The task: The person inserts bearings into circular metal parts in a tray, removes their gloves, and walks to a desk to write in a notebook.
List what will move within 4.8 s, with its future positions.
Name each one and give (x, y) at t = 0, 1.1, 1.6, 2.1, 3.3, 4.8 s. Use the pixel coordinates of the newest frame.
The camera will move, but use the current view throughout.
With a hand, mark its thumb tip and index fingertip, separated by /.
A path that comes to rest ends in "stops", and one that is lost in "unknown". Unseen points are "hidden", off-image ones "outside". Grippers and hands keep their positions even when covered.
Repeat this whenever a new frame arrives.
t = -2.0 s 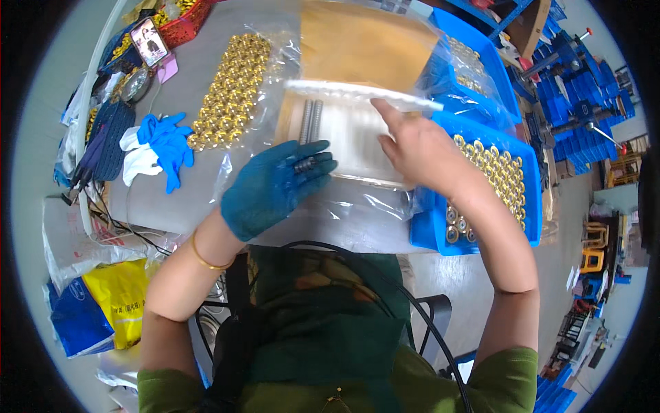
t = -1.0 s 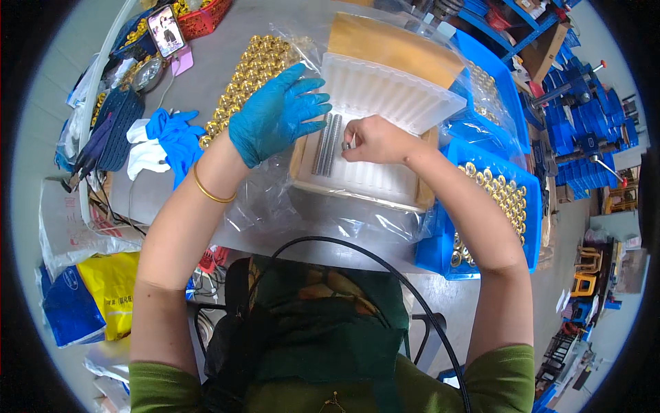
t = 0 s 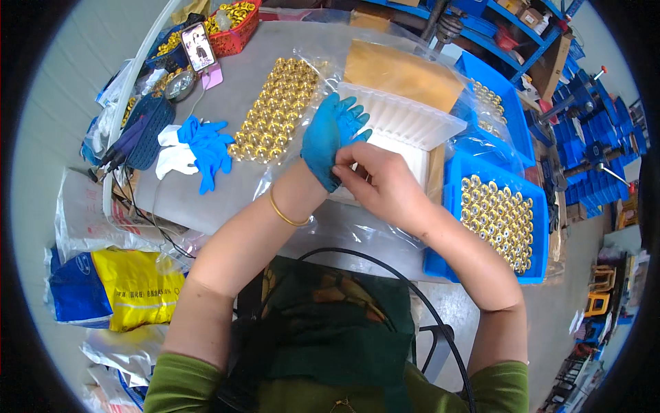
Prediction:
teal rubber glove: (332, 136) (344, 144) (342, 146) (369, 133) (376, 119) (374, 109)
left hand: (331, 94)/(353, 98) (365, 134)/(371, 121) (360, 162)/(362, 151) (369, 157)/(364, 156) (364, 104)/(379, 101) (346, 97)/(381, 99)
right hand: (341, 172)/(344, 165) (369, 139)/(369, 130) (362, 152)/(362, 142) (385, 130)/(385, 129) (392, 125)/(390, 131) (402, 104)/(398, 104)

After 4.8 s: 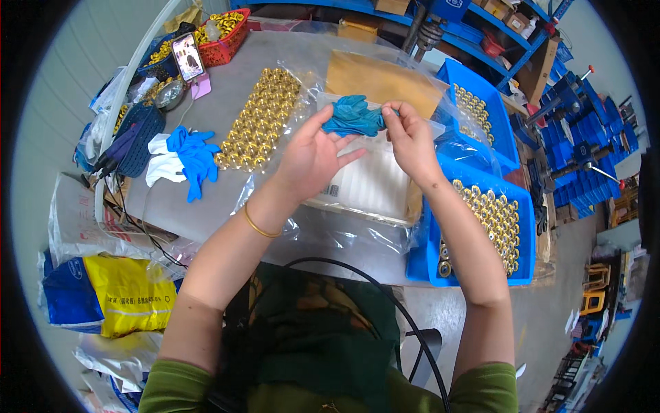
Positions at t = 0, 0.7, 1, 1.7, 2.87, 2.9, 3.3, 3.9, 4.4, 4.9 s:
cream NMB bearing box in clear plastic bag: (371, 147) (371, 147) (371, 147) (371, 147) (344, 183) (349, 187) (342, 198) (365, 124) (537, 182) (596, 343)
teal rubber glove: (354, 117) (355, 110) (343, 134) (350, 142) (325, 241) (326, 244) hidden hidden hidden hidden
left hand: (325, 105)/(360, 107) (365, 116)/(366, 112) (310, 138)/(308, 130) (299, 156)/(309, 137) (298, 199)/(299, 183) (295, 197)/(297, 184) (264, 186)/(268, 186) (302, 135)/(300, 130) (505, 114)/(473, 116) (602, 290)/(598, 277)
right hand: (382, 111)/(378, 111) (374, 113)/(365, 112) (395, 112)/(385, 113) (401, 112)/(395, 117) (364, 196)/(384, 147) (363, 198)/(384, 150) (360, 208)/(389, 161) (461, 254)/(466, 248) (552, 317)/(535, 299) (582, 380)/(577, 366)

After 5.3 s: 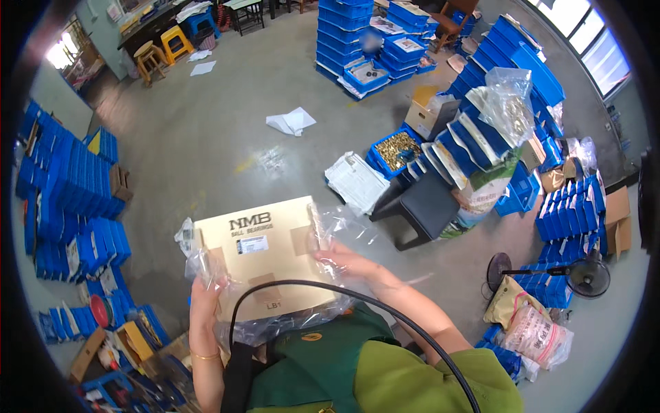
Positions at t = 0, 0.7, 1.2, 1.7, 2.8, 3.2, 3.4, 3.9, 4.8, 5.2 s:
cream NMB bearing box in clear plastic bag: (265, 258) (404, 112) (431, 109) (432, 123) hidden hidden hidden hidden hidden hidden
left hand: (221, 279)/(215, 264) (267, 61)/(275, 81) (319, 25)/(316, 36) (326, 26)/(320, 34) outside/(251, 3) (209, 4)/(212, 6) (196, 11)/(201, 12) (191, 34)/(197, 35) (187, 26)/(192, 25) (189, 31)/(194, 29)
right hand: (313, 253)/(305, 242) (404, 121)/(402, 122) (431, 113)/(429, 113) (432, 125)/(425, 128) (321, 35)/(323, 40) (255, 26)/(257, 28) (222, 28)/(225, 30) (212, 54)/(221, 52) (194, 64)/(195, 65) (199, 61)/(202, 62)

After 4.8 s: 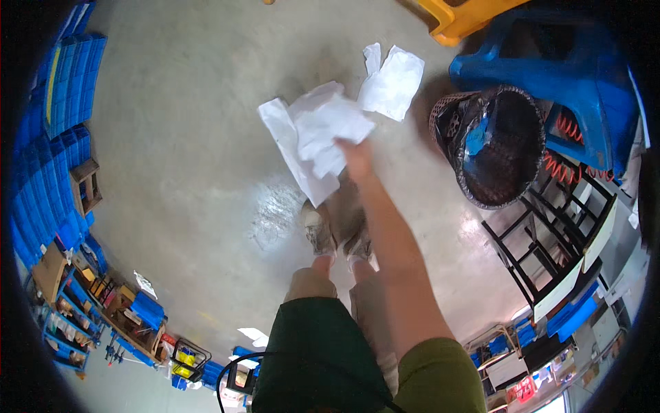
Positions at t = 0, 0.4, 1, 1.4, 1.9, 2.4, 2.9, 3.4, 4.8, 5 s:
bunch of white paper sheets: (325, 129) (382, 80) (319, 96) (402, 65) (486, 236) hidden hidden hidden hidden hidden
left hand: outside (256, 405)/(275, 408) (255, 394)/(274, 395) (261, 381)/(280, 381) outside unknown
right hand: (337, 138)/(346, 125) (393, 103)/(398, 104) (354, 107)/(374, 93) (418, 93)/(427, 98) (490, 268)/(492, 237) unknown

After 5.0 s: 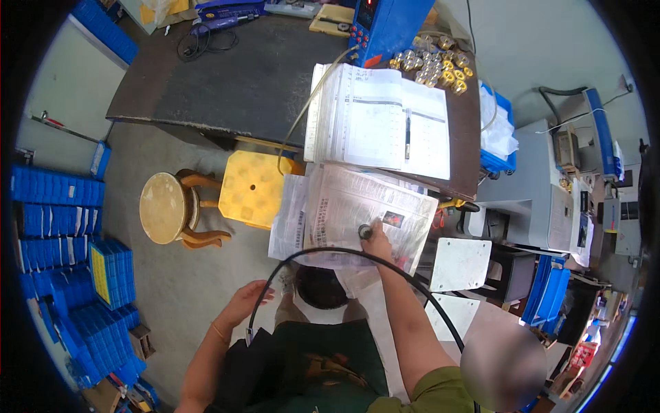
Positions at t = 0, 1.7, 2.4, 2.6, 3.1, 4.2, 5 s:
black pen: (407, 137) (407, 137) (407, 137) (405, 134) (363, 177) (349, 146) (451, 175)
right hand: (363, 240)/(375, 223) (391, 284)/(392, 279) (424, 222)/(419, 221) (407, 155)/(410, 154) (367, 179)/(369, 183) (327, 163)/(318, 175) (443, 162)/(447, 162)

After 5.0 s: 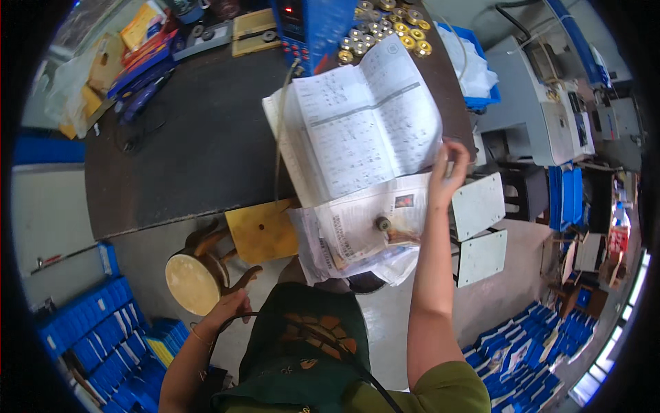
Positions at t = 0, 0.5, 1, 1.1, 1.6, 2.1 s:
black pen: (450, 168) (398, 167) (379, 177) (392, 172) (410, 153) (425, 143)
open notebook: (356, 129) (362, 126) (355, 128) (352, 133) (336, 135) (327, 132)
left hand: (240, 291)/(246, 308) (241, 281)/(245, 297) (236, 251)/(244, 257) (229, 217)/(235, 214) (249, 150)/(250, 140) (185, 33)/(267, 38)
right hand: (435, 148)/(438, 145) (373, 181)/(391, 161) (360, 186)/(372, 165) (373, 173)/(387, 159) (404, 147)/(417, 136) (416, 135)/(435, 127)

